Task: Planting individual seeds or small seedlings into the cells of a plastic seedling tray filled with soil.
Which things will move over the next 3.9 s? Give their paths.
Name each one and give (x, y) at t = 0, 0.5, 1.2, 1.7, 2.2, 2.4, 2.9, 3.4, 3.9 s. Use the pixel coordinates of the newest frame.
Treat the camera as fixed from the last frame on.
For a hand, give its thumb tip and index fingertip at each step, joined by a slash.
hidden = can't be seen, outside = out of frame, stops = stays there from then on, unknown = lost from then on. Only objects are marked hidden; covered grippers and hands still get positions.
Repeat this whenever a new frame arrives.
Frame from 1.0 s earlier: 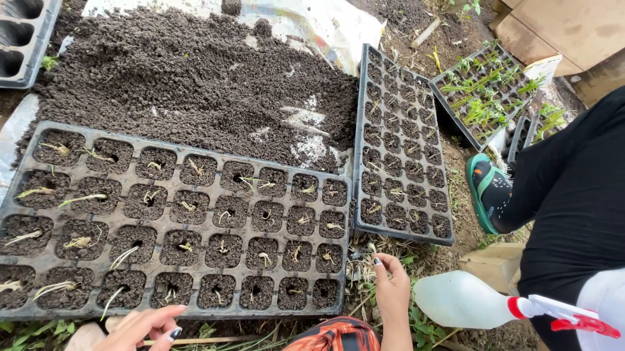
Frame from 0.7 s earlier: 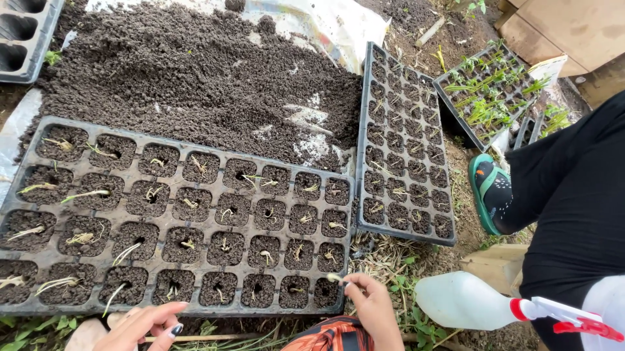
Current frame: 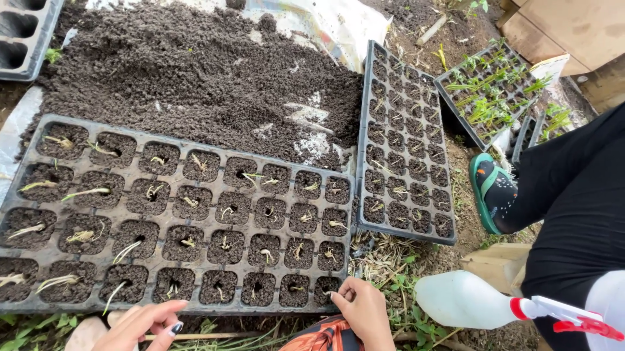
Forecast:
thin wooden stick: (200, 335) (200, 335) (200, 335) (189, 349) (265, 341) (317, 315) (307, 311) (305, 312) (321, 313)
left hand: (169, 328)/(186, 305) (163, 329)/(180, 304) (167, 340)/(172, 331) outside outside/(161, 343) outside outside stops
right hand: (332, 291)/(343, 301) (390, 286)/(386, 289) (392, 282)/(391, 285) (312, 300)/(307, 295) (250, 335)/(247, 334) (305, 307)/(301, 310) (289, 299)/(282, 303) (284, 298)/(279, 298) (298, 300)/(289, 311)

